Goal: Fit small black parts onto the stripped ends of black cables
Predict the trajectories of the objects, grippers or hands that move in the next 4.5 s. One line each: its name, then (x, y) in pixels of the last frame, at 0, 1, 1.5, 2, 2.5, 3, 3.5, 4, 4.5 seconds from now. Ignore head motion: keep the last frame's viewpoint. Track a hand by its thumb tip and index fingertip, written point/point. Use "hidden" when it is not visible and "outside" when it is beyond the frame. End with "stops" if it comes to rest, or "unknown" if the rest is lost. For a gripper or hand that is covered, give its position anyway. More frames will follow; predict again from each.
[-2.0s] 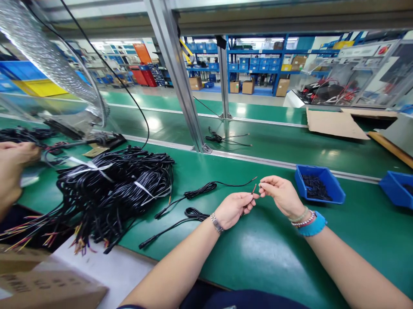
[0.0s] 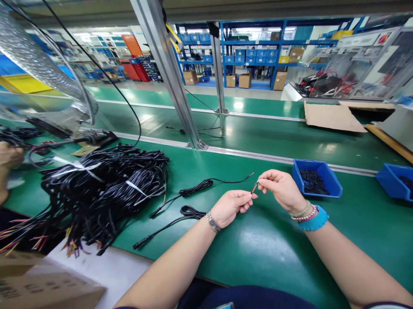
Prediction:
small black sleeve: (258, 181) (252, 183) (252, 183) (252, 184) (251, 187) hidden hidden hidden hidden
left hand: (254, 196)/(256, 198) (252, 194)/(250, 193) (252, 194)/(251, 194) (252, 194)/(250, 193) (252, 195)/(250, 194) (252, 194)/(255, 199) (254, 196)/(256, 202) (246, 186)/(248, 186) (247, 180)/(244, 178)
right hand: (260, 180)/(260, 182) (258, 178)/(260, 171) (259, 178)/(260, 170) (258, 180)/(260, 171) (253, 185)/(254, 176) (261, 180)/(259, 179) (261, 184)/(256, 182) (253, 190)/(249, 184) (265, 171)/(264, 172)

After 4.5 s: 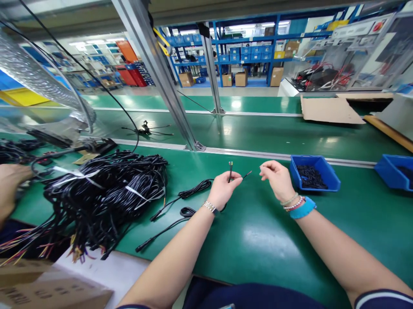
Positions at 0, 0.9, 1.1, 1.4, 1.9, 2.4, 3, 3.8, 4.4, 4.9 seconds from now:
coiled black cable: (189, 213) (182, 216) (180, 217) (183, 216) stops
coiled black cable: (196, 189) (196, 189) (194, 190) (195, 191) (194, 196) (196, 193) (197, 197) stops
small black sleeve: hidden hidden hidden hidden hidden hidden (249, 173) (248, 175) (245, 181) hidden
left hand: (244, 179)/(241, 177) (241, 193)/(247, 193) (238, 192)/(245, 192) (240, 193)/(243, 193) (238, 186)/(240, 190) (242, 186)/(241, 188) (242, 186)/(244, 190) (242, 186)/(244, 190) (244, 189)/(244, 194) (241, 187)/(244, 188)
right hand: (260, 169)/(260, 169) (255, 180)/(255, 182) (254, 181)/(254, 183) (246, 190)/(247, 190) (311, 176)/(308, 179) (312, 173)/(309, 175) (250, 174)/(251, 174) (249, 176)/(251, 175) (257, 178)/(254, 169) (304, 175)/(301, 177)

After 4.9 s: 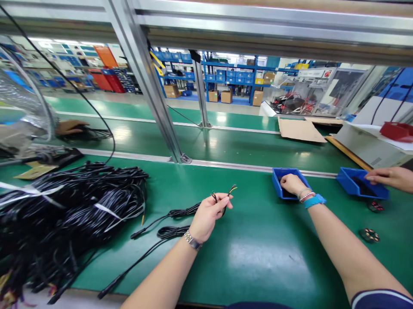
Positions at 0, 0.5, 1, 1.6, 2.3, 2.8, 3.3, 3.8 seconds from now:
coiled black cable: (172, 232) (173, 232) (174, 232) (173, 232) (173, 231) (175, 231) (175, 232) (190, 245)
coiled black cable: (184, 212) (185, 211) (186, 210) (185, 209) (186, 209) (188, 203) (188, 208) (198, 228)
small black sleeve: hidden hidden (241, 187) (240, 188) (235, 193) (231, 197) hidden hidden
left hand: (230, 198)/(232, 200) (230, 198)/(230, 200) (231, 199)/(231, 200) (231, 199)/(232, 201) (233, 201)/(233, 203) (232, 203)/(231, 202) (229, 200)/(238, 202) (239, 249)/(255, 243)
right hand: (284, 186)/(282, 188) (285, 184)/(282, 185) (244, 187)/(240, 188) (243, 187)/(240, 188) (238, 191)/(237, 195) (233, 194)/(230, 197) (241, 202)/(235, 203) (231, 262)/(219, 268)

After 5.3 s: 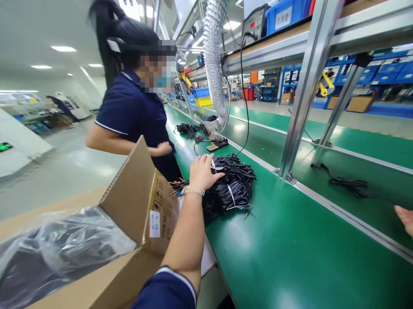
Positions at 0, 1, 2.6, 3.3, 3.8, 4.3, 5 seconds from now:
bundle of black cables: (216, 176) hidden (322, 291) (309, 286) (319, 285) (313, 248) (290, 221)
white tie strip: (214, 167) hidden (333, 304) (324, 264) outside outside hidden

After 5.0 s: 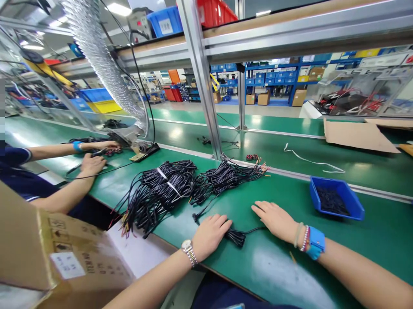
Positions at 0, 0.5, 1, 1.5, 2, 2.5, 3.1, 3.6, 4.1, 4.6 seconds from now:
coiled black cable: (235, 237) (213, 228) (213, 229) (211, 227) (210, 226) (212, 224) stops
small black sleeve: hidden hidden hidden hidden (303, 189) (270, 185) (267, 187) (264, 192) hidden hidden
left hand: (223, 230)/(231, 223) (270, 233)/(271, 228) (274, 203)/(273, 207) (272, 204)/(274, 207) (266, 198)/(267, 203) (264, 195)/(266, 199) (264, 196)/(264, 199) (263, 194)/(263, 199) (265, 196)/(266, 202) (264, 194)/(263, 199)
right hand: (264, 217)/(254, 213) (282, 223)/(275, 221) (343, 197)/(341, 201) (334, 199)/(332, 200) (306, 189)/(305, 190) (273, 185)/(272, 183) (272, 186)/(270, 185) (271, 186)/(270, 187) (273, 185)/(272, 185) (270, 188)/(269, 186)

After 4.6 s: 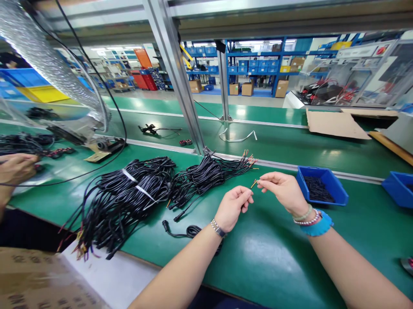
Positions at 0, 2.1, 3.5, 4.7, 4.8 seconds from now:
coiled black cable: hidden (206, 204) (206, 221) stops

